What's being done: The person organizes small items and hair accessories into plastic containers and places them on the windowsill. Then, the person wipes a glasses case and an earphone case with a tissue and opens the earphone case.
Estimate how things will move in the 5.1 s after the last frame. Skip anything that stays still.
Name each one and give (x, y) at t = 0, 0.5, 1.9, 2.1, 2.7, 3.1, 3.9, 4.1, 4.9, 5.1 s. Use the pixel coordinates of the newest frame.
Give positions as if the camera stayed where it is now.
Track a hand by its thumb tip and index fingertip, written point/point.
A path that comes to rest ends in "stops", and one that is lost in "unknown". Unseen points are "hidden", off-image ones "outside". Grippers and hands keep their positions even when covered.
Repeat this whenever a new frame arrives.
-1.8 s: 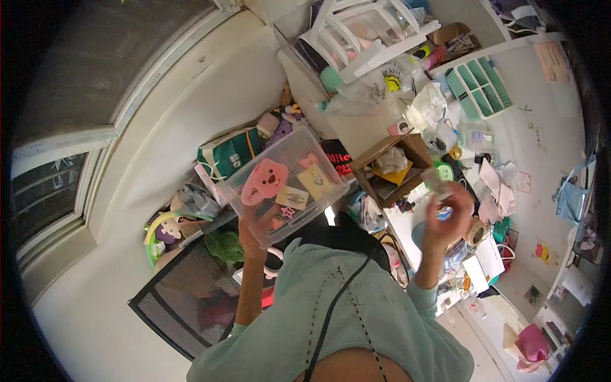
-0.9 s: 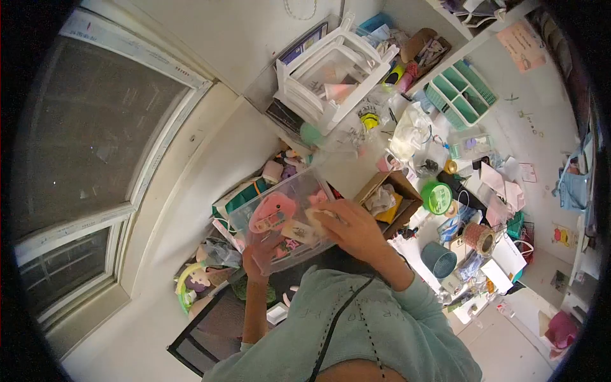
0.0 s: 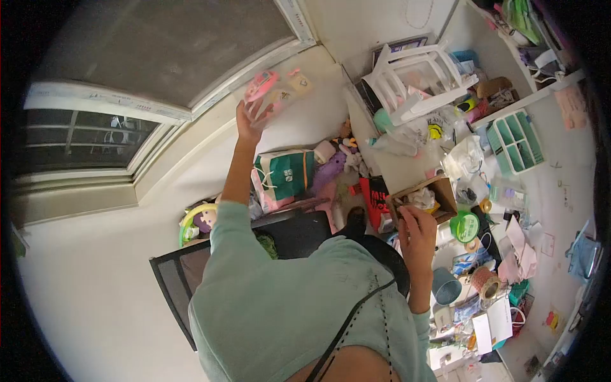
clear plastic drawer with pink cartoon accessories: (277, 93) (284, 80) stops
white plastic drawer frame: (415, 81) (415, 81) (417, 79) (414, 76) (438, 77) (446, 97) (448, 98) (452, 101) (461, 102) (477, 110)
clear plastic drawer: (420, 94) (420, 94) (416, 92) (415, 90) (434, 97) (436, 118) (421, 126) (425, 127) (436, 153) (436, 156)
slim pink tube with cream cap: hidden hidden hidden hidden hidden hidden (416, 136) (421, 137) (445, 168) (446, 157)
pale pink hand cream tube: (420, 94) hidden hidden hidden (455, 96) (456, 105) (445, 122) (449, 124) (465, 150) (468, 147)
left hand: (242, 102)/(253, 99) (230, 118)/(249, 114) (418, 109)/(423, 93) (419, 104)/(417, 90) (458, 83)/(436, 65) (463, 134)/(448, 112) (460, 116)/(443, 100) (464, 119)/(447, 104) (467, 114)/(455, 97) (477, 131)/(465, 114)
right hand: (404, 223)/(405, 209) (405, 251)/(407, 239) (424, 260)/(435, 249) (410, 244)/(419, 233) (459, 153)/(459, 142) (454, 148)/(452, 151) (438, 144)/(437, 153) (442, 148)/(438, 153) (454, 184)/(456, 193) (456, 181)/(457, 192)

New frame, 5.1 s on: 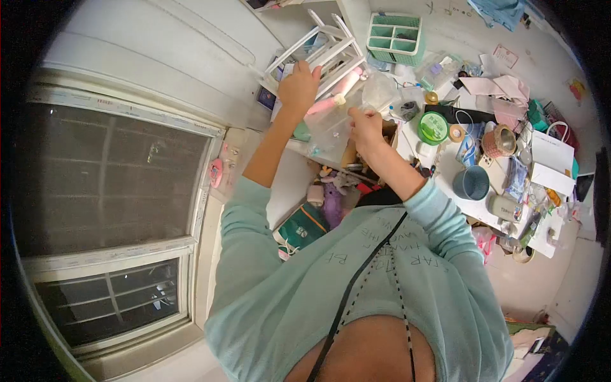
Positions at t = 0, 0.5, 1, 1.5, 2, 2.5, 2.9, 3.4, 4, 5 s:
white plastic drawer frame: (315, 59) (297, 61) (304, 68) (302, 68) (301, 75) (296, 69) (278, 92) (293, 96) stops
clear plastic drawer: (346, 113) (343, 107) (346, 106) (345, 111) (345, 113) (372, 110) (402, 113) (435, 127) (444, 141) (453, 152)
slim pink tube with cream cap: (325, 105) (322, 95) (324, 106) (322, 110) (322, 118) (353, 140) (368, 137) (398, 145) (370, 108) hidden
pale pink hand cream tube: (349, 82) (337, 74) (332, 81) (331, 84) (325, 96) (351, 111) (375, 104) (403, 111) (417, 140) (415, 154)
small black and white clip: hidden hidden hidden hidden hidden (366, 95) (399, 92) (425, 100) (436, 131) hidden
left hand: (321, 70)/(304, 72) (320, 69)/(314, 70) (307, 68)/(298, 68) (302, 71)/(288, 70) (298, 67)/(283, 68) (301, 69)/(288, 68) (286, 77)/(275, 77) (384, 139)/(399, 128) (373, 117)/(365, 100) (439, 138)/(449, 136)
right hand: (348, 109)/(363, 112) (353, 116)/(363, 113) (348, 111)/(361, 109) (351, 123)/(362, 122) (346, 128)/(360, 129) (395, 118)/(402, 119) (430, 141)/(431, 141) (447, 151)/(450, 150) (465, 163)/(468, 163) (477, 167)/(474, 166)

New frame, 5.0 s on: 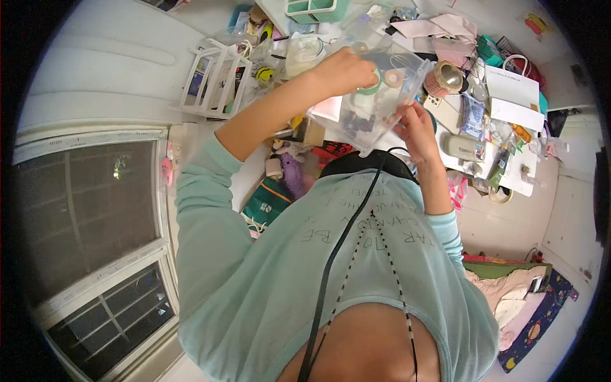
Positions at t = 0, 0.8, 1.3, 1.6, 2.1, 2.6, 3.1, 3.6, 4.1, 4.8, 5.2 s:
clear plastic drawer: (370, 95) (371, 89) (360, 91) (370, 76) (360, 96) (373, 106) (397, 106) (392, 113) (396, 112) (393, 108) (393, 107)
pale pink hand cream tube: (327, 107) (355, 106) (342, 109) (360, 102) (371, 122) (380, 121) (311, 104) (295, 114) (293, 119) (285, 115) (282, 114)
left hand: (353, 84)/(364, 80) (354, 73)/(361, 68) (338, 64)/(339, 53) (287, 106)/(285, 97) (343, 124)/(359, 102) (359, 130)/(363, 112) (316, 138)/(291, 126) (306, 149)/(277, 140) (305, 155)/(275, 148) (300, 150)/(269, 141) (297, 147)/(267, 138)
right hand: (403, 106)/(400, 106) (408, 63)/(404, 65) (391, 59)/(386, 59) (405, 51)/(401, 49) (376, 51)/(381, 55) (385, 56)/(390, 61) (406, 62)/(412, 64) (405, 73)/(401, 71) (412, 70)/(407, 57) (409, 65)/(406, 53) (405, 63)/(403, 51)

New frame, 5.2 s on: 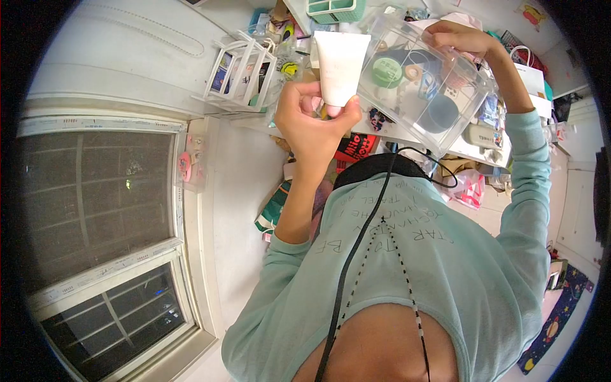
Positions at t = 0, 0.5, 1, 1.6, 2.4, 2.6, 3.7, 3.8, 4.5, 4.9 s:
clear plastic drawer: (425, 84) (425, 81) (423, 76) (468, 72) (462, 86) (448, 92) (384, 87) (385, 86) (398, 55) (371, 73)
pale pink hand cream tube: (341, 68) (340, 64) (339, 60) (254, 115) hidden hidden hidden hidden hidden hidden
light blue and yellow hair ties: hidden hidden hidden hidden hidden hidden (414, 14) (410, 15) outside (373, 73)
right hand: (434, 42)/(428, 36) (436, 38)/(430, 31) (433, 33)/(427, 29) (504, 65)/(493, 66) (496, 104)/(489, 102) (481, 108)/(475, 108) (414, 13)/(415, 9) (411, 17)/(411, 11) outside (422, 3)/(415, 1)

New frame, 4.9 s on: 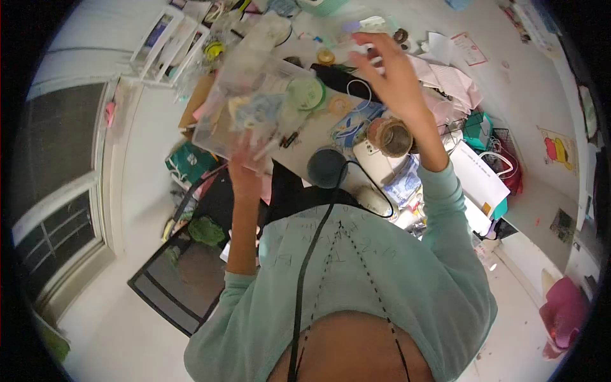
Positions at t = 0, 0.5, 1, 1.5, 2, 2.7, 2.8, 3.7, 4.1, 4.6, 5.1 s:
clear plastic drawer: (253, 110) (200, 160) (203, 164) (267, 139) (234, 133) (239, 119) (239, 119) (241, 116) (238, 127) (261, 162) (270, 174)
light blue and yellow hair ties: (256, 111) (208, 159) (210, 163) (274, 137) (250, 134) (254, 122) (254, 120) (257, 117) (250, 127) hidden hidden
dark multicolored hair ties: hidden (269, 135) (268, 119) (223, 174) (215, 163) (220, 149) (218, 147) (222, 143) (217, 152) (237, 168) (234, 174)
black scrunchie: hidden hidden hidden hidden (386, 45) (385, 49) (385, 50) (396, 44) (404, 37) (256, 167) (270, 187)
brown scrunchie: (401, 36) (401, 36) (401, 36) (401, 36) (401, 36) (401, 36) (401, 36) (400, 35) (408, 35) (266, 158) (261, 144)
left hand: (239, 148)/(243, 131) (202, 203)/(196, 187) (224, 195)/(212, 183) (259, 184)/(250, 165) (223, 186)/(229, 159) (226, 168)/(231, 147) (226, 165)/(231, 145) (228, 159)/(231, 143) (227, 172)/(226, 153) (239, 199)/(242, 173) (227, 209)/(249, 186)
right hand: (353, 60)/(358, 46) (294, 147)/(286, 150) (280, 123)/(270, 117) (251, 193)/(237, 185) (396, 40)/(400, 38) (390, 50)/(393, 38) (390, 49)/(393, 38) (399, 46)/(393, 40) (411, 35)/(408, 30) (270, 164)/(260, 145) (291, 217)/(279, 199)

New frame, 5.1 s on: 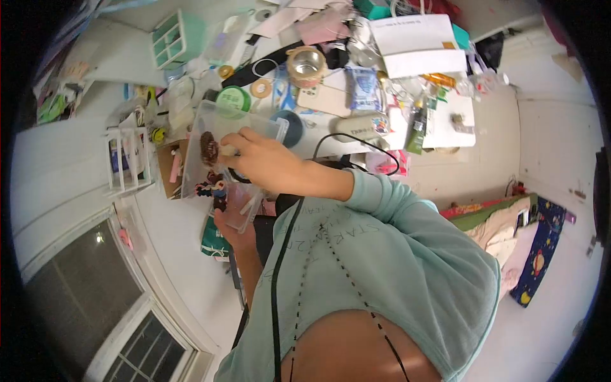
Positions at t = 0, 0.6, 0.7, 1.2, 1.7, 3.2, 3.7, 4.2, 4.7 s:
clear plastic drawer: (229, 162) (257, 140) (258, 136) (256, 131) (265, 129) (236, 145) (226, 140) (241, 118) (284, 106)
dark multicolored hair ties: (213, 189) (238, 164) (238, 162) (237, 157) (245, 152) (228, 181) (220, 174) (231, 149) (266, 114)
black scrunchie: (241, 174) (268, 144) (270, 140) (269, 136) (279, 134) (251, 149) (238, 145) (257, 123) (307, 103)
brown scrunchie: (208, 149) (232, 121) (232, 118) (231, 114) (241, 110) (209, 141) (200, 137) (215, 111) (262, 79)
small white earphone case: (396, 120) (403, 116) (405, 122) (405, 122) (404, 127) hidden hidden (384, 115) hidden
white paper bag: (417, 45) (417, 45) (417, 45) (417, 45) (417, 45) outside (288, 1) stops
fluffy beige hair accessory: hidden hidden hidden hidden hidden hidden hidden (434, 50) (328, 4)
left hand: (214, 211)/(227, 187) (244, 184)/(245, 167) (242, 182)/(246, 163) (240, 177)/(240, 158) (249, 173)/(247, 155) (233, 200)/(241, 175) (223, 193)/(230, 169) (236, 169)/(243, 147) (270, 132)/(277, 121)
right hand: (250, 169)/(226, 160) (398, 135)/(404, 124) (394, 145)/(405, 134) (388, 147)/(389, 146) (410, 135)/(409, 131) outside (324, 14)/(303, 18) (438, 49)/(438, 51) (361, 47)/(346, 34)

